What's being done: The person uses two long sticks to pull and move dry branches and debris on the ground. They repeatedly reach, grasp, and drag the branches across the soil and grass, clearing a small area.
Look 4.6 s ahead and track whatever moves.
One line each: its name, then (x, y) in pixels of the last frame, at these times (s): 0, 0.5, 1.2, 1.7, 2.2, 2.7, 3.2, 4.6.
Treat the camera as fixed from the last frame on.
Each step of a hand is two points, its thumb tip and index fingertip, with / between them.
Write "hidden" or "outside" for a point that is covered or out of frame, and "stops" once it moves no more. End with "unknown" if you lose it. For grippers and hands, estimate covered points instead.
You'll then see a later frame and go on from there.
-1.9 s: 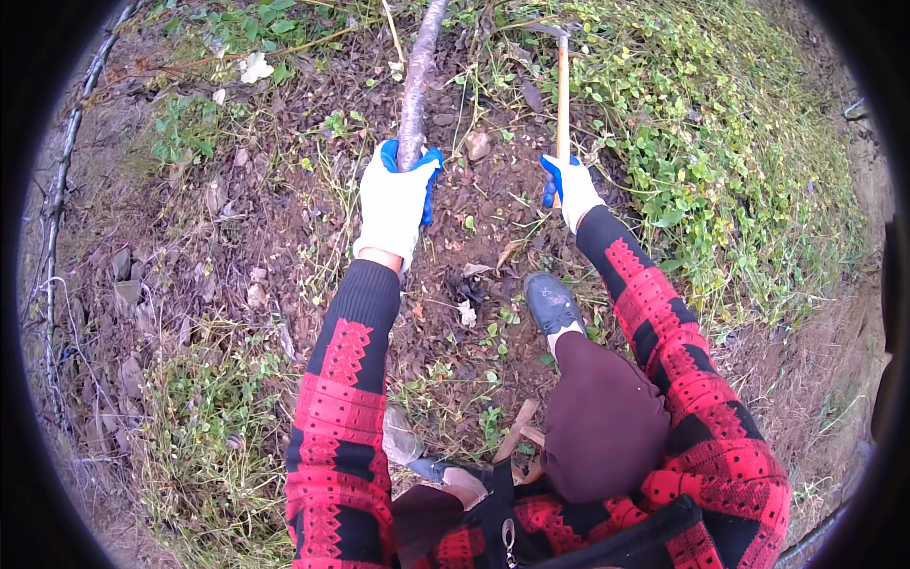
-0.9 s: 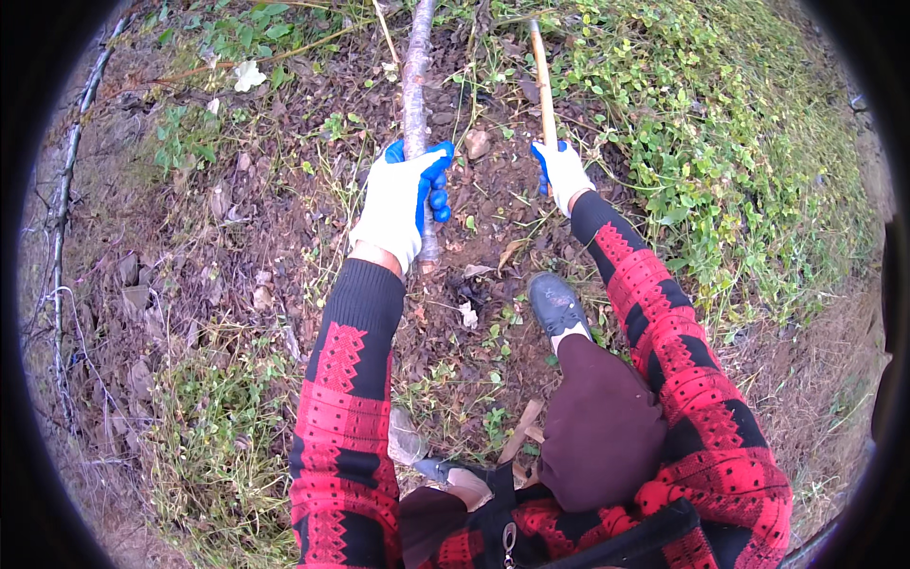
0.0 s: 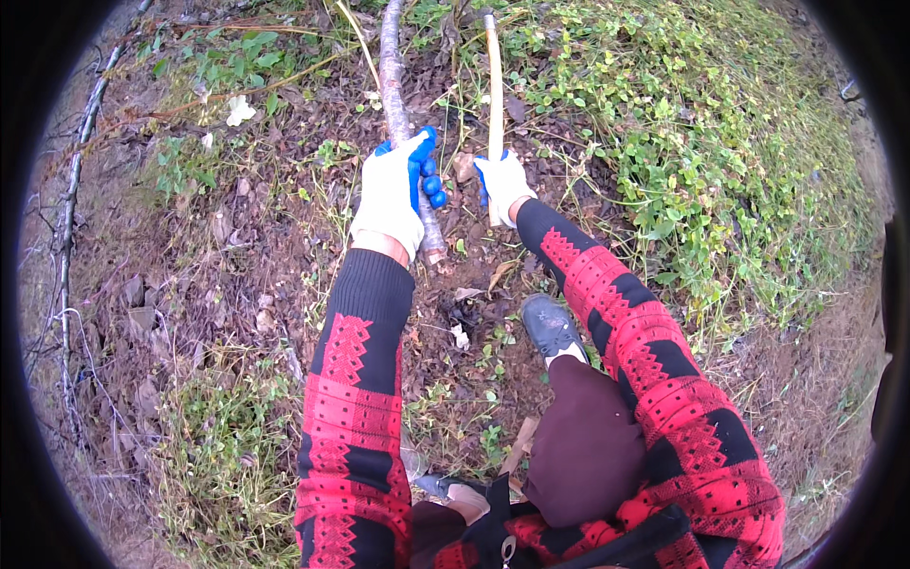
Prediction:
curved gray forked stick: (395, 111) (387, 129) (390, 117) (432, 152) (389, 133) (394, 140) (437, 151) (315, 260)
wooden-handled sickle: (496, 102) (592, 61) (490, 130) (510, 154) (585, 75) (475, 136) (508, 159) (529, 78)
left hand: (430, 131)/(422, 146) (421, 152)/(413, 166) (429, 153)/(419, 167) (465, 213)/(450, 222) (428, 159)/(418, 170) (434, 177)/(423, 188) (467, 217)/(449, 218) (355, 341)/(343, 340)
right hand: (474, 157)/(488, 163) (523, 100)/(533, 110) (482, 178)/(491, 186) (510, 199)/(526, 211) (548, 119)/(559, 129) (462, 203)/(472, 208) (516, 205)/(528, 213) (546, 197)/(563, 196)

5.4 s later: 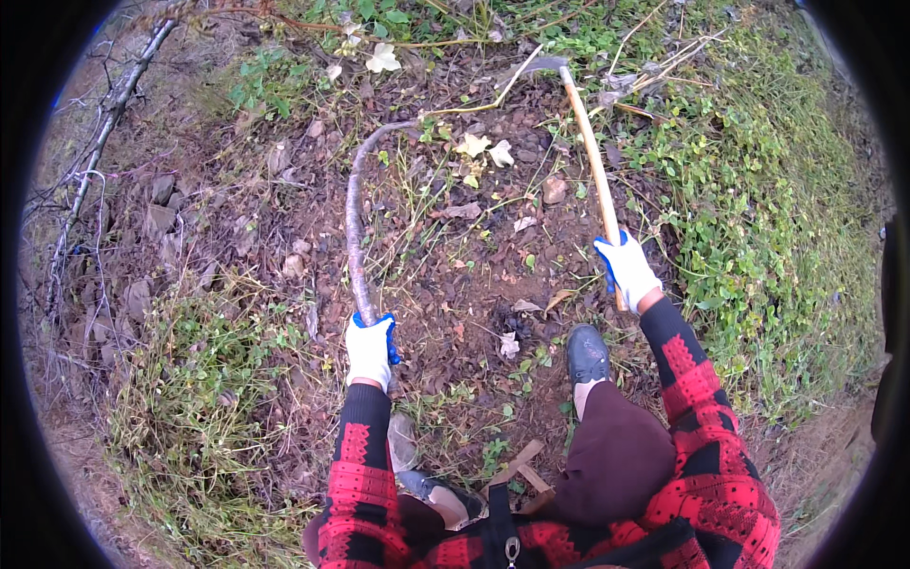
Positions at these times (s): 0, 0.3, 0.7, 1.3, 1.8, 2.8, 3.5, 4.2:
curved gray forked stick: (353, 235) (324, 249) (360, 188) (306, 155) (359, 176) (324, 221) (279, 274) (269, 351)
wooden-handled sickle: (593, 156) (639, 174) (576, 98) (484, 83) (525, 97) (710, 176) (560, 167) (471, 170)
bunch of dry weed stalks: (391, 44) (391, 44) (391, 44) (391, 44) (374, 80) (421, 138) (402, 156) (421, 158)
left hand: (390, 317)/(378, 318) (377, 344)/(365, 343) (362, 294)/(345, 288) (293, 244)/(273, 240) (330, 280)/(314, 270) (349, 345)/(337, 342) (292, 389)/(279, 386) (290, 425)/(280, 420)
right hand: (595, 239)/(604, 244) (642, 276)/(656, 270) (578, 177)/(592, 179) (476, 121)/(483, 134) (512, 155)/(525, 170) (665, 257)/(676, 263) (568, 256)/(584, 256) (441, 210)/(448, 225)

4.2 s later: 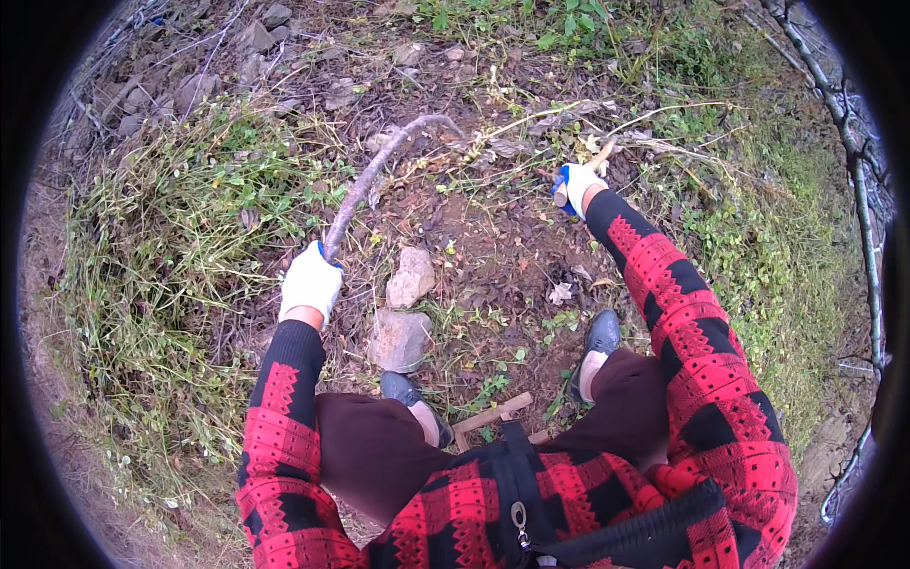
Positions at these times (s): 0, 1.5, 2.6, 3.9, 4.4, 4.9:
curved gray forked stick: (364, 182) (336, 191) (390, 158) (407, 227) (404, 313) (267, 388)
wooden-handled sickle: (600, 156) (587, 318) (635, 346) (535, 301) (545, 258) (306, 315)
bunch of dry weed stalks: (547, 128) (594, 189) (503, 243) (553, 220) (514, 222) (213, 221)
left hand: (334, 263)/(321, 255) (318, 284)/(307, 278) (369, 233)/(356, 226) (362, 291)/(354, 277) (363, 360)/(357, 349) (264, 457)/(251, 440)
right hand: (560, 169)/(559, 182) (516, 401)/(528, 402) (640, 441)/(647, 440) (509, 288)/(506, 308) (540, 235)/(551, 247) (334, 298)/(373, 362)

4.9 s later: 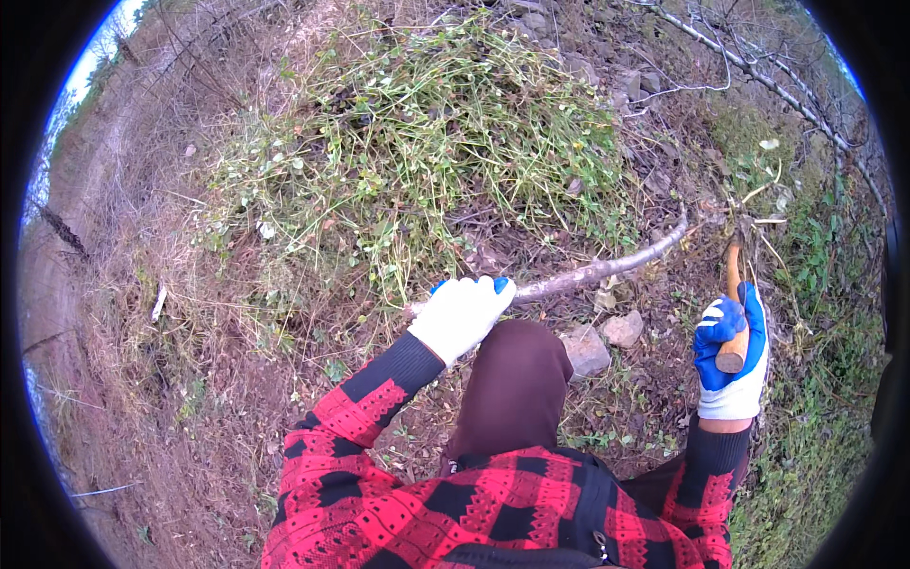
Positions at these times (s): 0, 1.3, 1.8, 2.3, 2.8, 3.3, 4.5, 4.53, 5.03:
curved gray forked stick: (576, 279) (378, 269) (375, 252) (391, 141) (228, 82) (172, 150) (269, 110) (261, 104) (234, 87)
wooden-handled sickle: (734, 277) (399, 182) (430, 205) (528, 140) (772, 161) (704, 206) (741, 357) (745, 365) (776, 411)
bunch of dry weed stalks: (739, 213) (345, 137) (406, 145) (436, 78) (272, 49) (251, 22) hidden hidden hidden
left hand: (491, 307)/(500, 288) (387, 365)/(372, 362) (406, 350)/(392, 351) (413, 244)/(398, 246) (266, 105)/(264, 112) (224, 196)/(216, 205) (270, 155)/(263, 167) (268, 152)/(260, 164) (279, 128)/(272, 143)
right hand: (749, 284)/(744, 315) (440, 217)/(467, 216) (479, 286)/(498, 265) (589, 323)/(607, 286) (738, 369)/(763, 342) (702, 363)/(715, 343) (725, 394)/(727, 395) (730, 396)/(731, 400) (777, 427)/(769, 435)

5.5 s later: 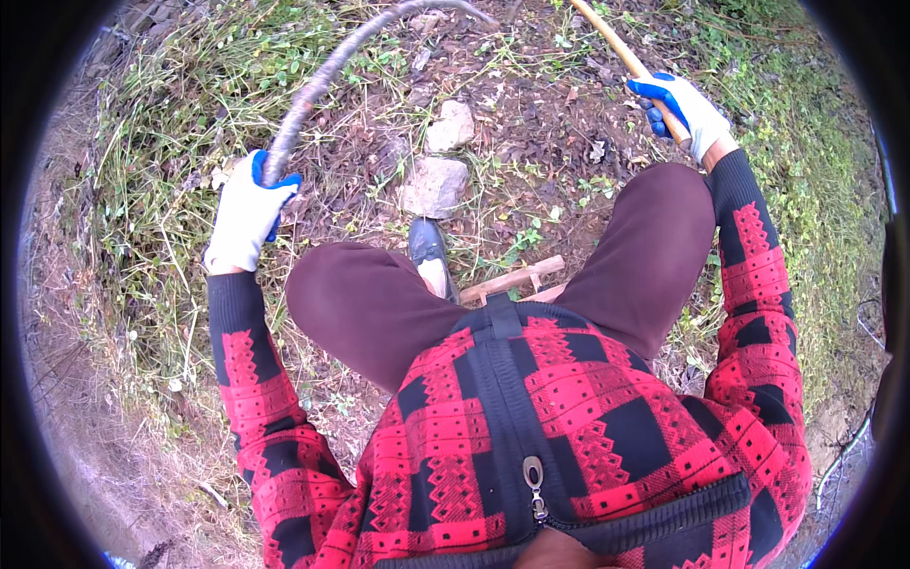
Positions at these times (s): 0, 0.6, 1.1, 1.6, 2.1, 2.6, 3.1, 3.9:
curved gray forked stick: (320, 78) (361, 110) (438, 149) (431, 153) (425, 157) (432, 149) stops
wooden-handled sickle: (626, 57) (593, 78) (589, 79) (435, 49) (559, 88) (566, 229) stops
left hand: (297, 182)/(274, 167) (333, 165)/(328, 159) (394, 166)/(394, 160) (390, 181)/(389, 178) (383, 182)/(383, 182) (392, 181)/(392, 177) (399, 179)/(396, 167) (387, 185)/(388, 178)
right hand: (633, 83)/(641, 95) (595, 88)/(609, 95) (588, 83)/(597, 87) (490, 65)/(490, 75) (569, 120)/(579, 130) (455, 208)/(452, 189) (190, 192)/(160, 155) (200, 206)/(187, 199)

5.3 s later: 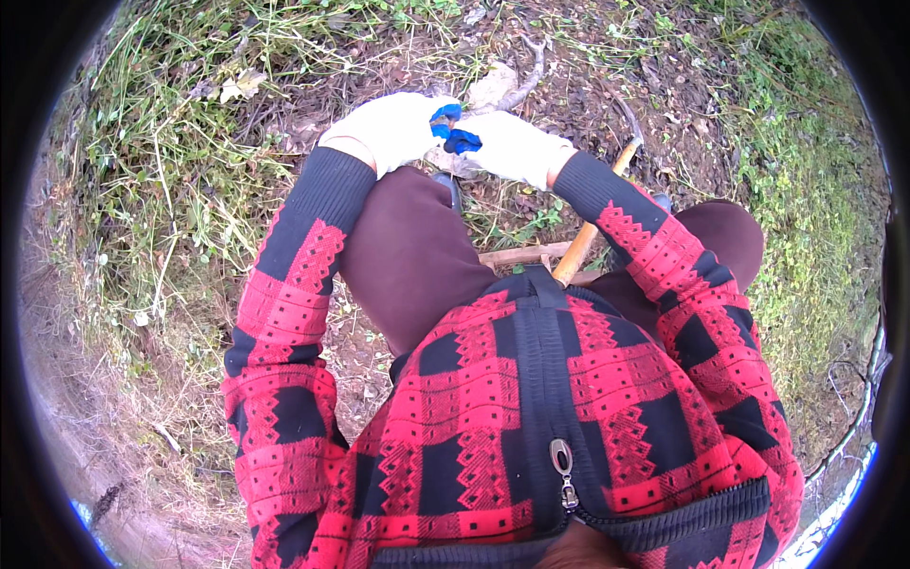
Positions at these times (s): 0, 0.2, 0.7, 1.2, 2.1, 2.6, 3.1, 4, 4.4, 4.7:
curved gray forked stick: (505, 104) (507, 104) (456, 124) (470, 117) (541, 50) (543, 80) (533, 60) (555, 22) outside (573, 32)
wooden-handled sickle: (596, 220) (596, 220) (596, 220) (596, 220) (669, 121) (641, 55) (771, 87) (691, 56) (681, 75) (685, 66)
left hand: (445, 135)/(457, 110) (437, 127)/(440, 113) (399, 109)/(387, 107) (410, 163)/(393, 147) (454, 80)/(445, 66) (454, 103)/(445, 102) (463, 115)/(450, 94) (465, 17)/(458, 20) (416, 46)/(399, 35) (502, 65)/(486, 54)
right hand: (456, 150)/(455, 147) (449, 150)/(447, 148) (517, 138)/(501, 105) (524, 142)/(524, 113) (646, 126)/(640, 134) (613, 65)/(612, 76) (742, 53)/(744, 50) (669, 70)/(671, 83) (660, 97)/(663, 109) (671, 100)/(677, 109)

